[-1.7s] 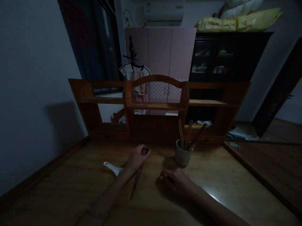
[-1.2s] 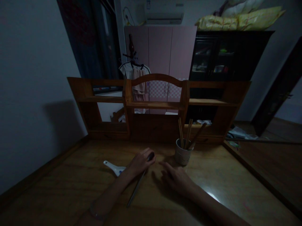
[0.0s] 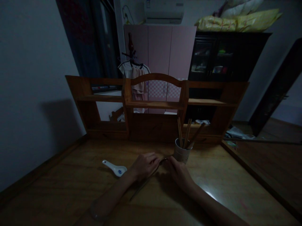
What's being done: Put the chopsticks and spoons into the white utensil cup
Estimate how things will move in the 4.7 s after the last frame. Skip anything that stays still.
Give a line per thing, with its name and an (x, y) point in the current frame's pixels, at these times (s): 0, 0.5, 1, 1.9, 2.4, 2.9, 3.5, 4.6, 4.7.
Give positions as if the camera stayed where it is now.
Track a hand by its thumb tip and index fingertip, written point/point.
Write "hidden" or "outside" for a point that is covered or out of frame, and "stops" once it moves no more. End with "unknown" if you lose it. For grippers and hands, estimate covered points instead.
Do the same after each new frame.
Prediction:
long metal spoon: (151, 175) (157, 171) (157, 165) (158, 162) (159, 161) (160, 161) (187, 137) (179, 136) (179, 136)
left hand: (159, 160)/(160, 164) (160, 168)/(162, 171) (159, 165)/(158, 166) (158, 166)/(156, 163) (158, 161)/(158, 163) (158, 163)/(158, 162) (144, 144)/(144, 149) (137, 141)/(134, 149) (137, 142)/(134, 149)
right hand: (169, 163)/(167, 165) (174, 159)/(172, 161) (173, 163)/(169, 156) (171, 160)/(168, 156) (171, 160)/(170, 155) (172, 159)/(171, 161) (200, 126)/(197, 131) (177, 127)/(181, 132) (176, 128)/(180, 133)

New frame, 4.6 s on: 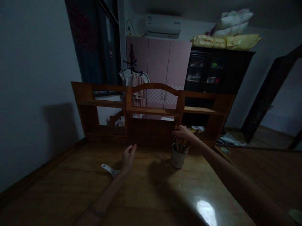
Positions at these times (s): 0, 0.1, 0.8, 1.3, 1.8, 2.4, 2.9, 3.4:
white ceramic spoon: (110, 170) (110, 170) (110, 170) (110, 170) (113, 173) (151, 178) (180, 148) (180, 143)
left hand: (136, 146)/(133, 153) (136, 146)/(133, 153) (136, 147)/(136, 147) (135, 146)/(134, 149) (113, 163)/(107, 167) (145, 175)/(143, 178) (151, 160)/(152, 165) (143, 155)/(144, 159)
right hand: (174, 133)/(177, 137) (173, 133)/(177, 138) (169, 134)/(175, 141) (182, 126)/(185, 134) (190, 176)/(191, 182) (171, 186)/(168, 168) (197, 140)/(191, 138) (182, 134)/(181, 135)

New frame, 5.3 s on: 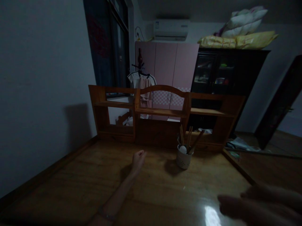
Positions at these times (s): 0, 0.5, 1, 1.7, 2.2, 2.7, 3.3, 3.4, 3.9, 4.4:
long metal spoon: (179, 141) (179, 141) (179, 141) (179, 141) (179, 141) (176, 141) (165, 144) (162, 147) (160, 151) (157, 154)
white ceramic spoon: (183, 150) (183, 150) (183, 150) (183, 150) (183, 150) (179, 148) (169, 153) (167, 156) (166, 159) (165, 160)
white utensil cup: (184, 158) (184, 158) (184, 158) (184, 158) (185, 155) (184, 155) (178, 159) (176, 160) (174, 162) (173, 164)
bunch of wooden chopsticks: (188, 139) (188, 139) (188, 139) (188, 139) (190, 139) (185, 137) (171, 140) (167, 142) (164, 145) (159, 147)
left hand: (146, 152)/(143, 157) (143, 150)/(144, 155) (145, 149)/(145, 154) (159, 153)/(157, 160) (158, 154)/(158, 161) (158, 153)/(159, 160) (162, 154)/(164, 151) (163, 155)/(164, 151) (165, 156)/(166, 151) (165, 158)/(165, 155)

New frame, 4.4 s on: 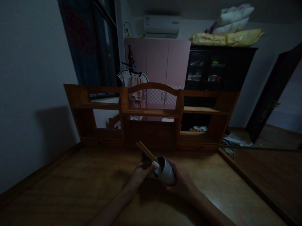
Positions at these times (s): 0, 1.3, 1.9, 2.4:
long metal spoon: (147, 161) (144, 164) (143, 166) (142, 165)
bunch of wooden chopsticks: (148, 154) (144, 155) (141, 155) (139, 156)
left hand: (156, 166)/(157, 162) (155, 164)/(154, 157) (153, 162)/(151, 162) (151, 160)/(149, 162)
right hand: (167, 185)/(167, 160) (168, 180)/(167, 158) stops

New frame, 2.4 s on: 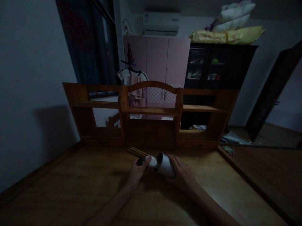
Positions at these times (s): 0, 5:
white ceramic spoon: (152, 161) (76, 176)
white utensil cup: (165, 165) (177, 159)
bunch of wooden chopsticks: (139, 154) (88, 179)
left hand: (150, 158)/(148, 160) (102, 136)/(101, 136)
right hand: (168, 176)/(167, 155) (178, 168)/(182, 151)

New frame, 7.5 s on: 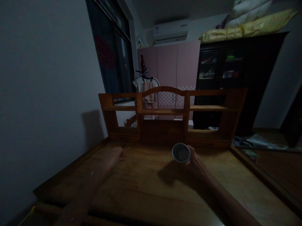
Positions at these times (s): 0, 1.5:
white utensil cup: (182, 154) (161, 153)
bunch of wooden chopsticks: (124, 153) (111, 161)
left hand: (129, 156)/(127, 156) (161, 154)/(158, 142)
right hand: (183, 162)/(186, 146) (178, 158)/(179, 163)

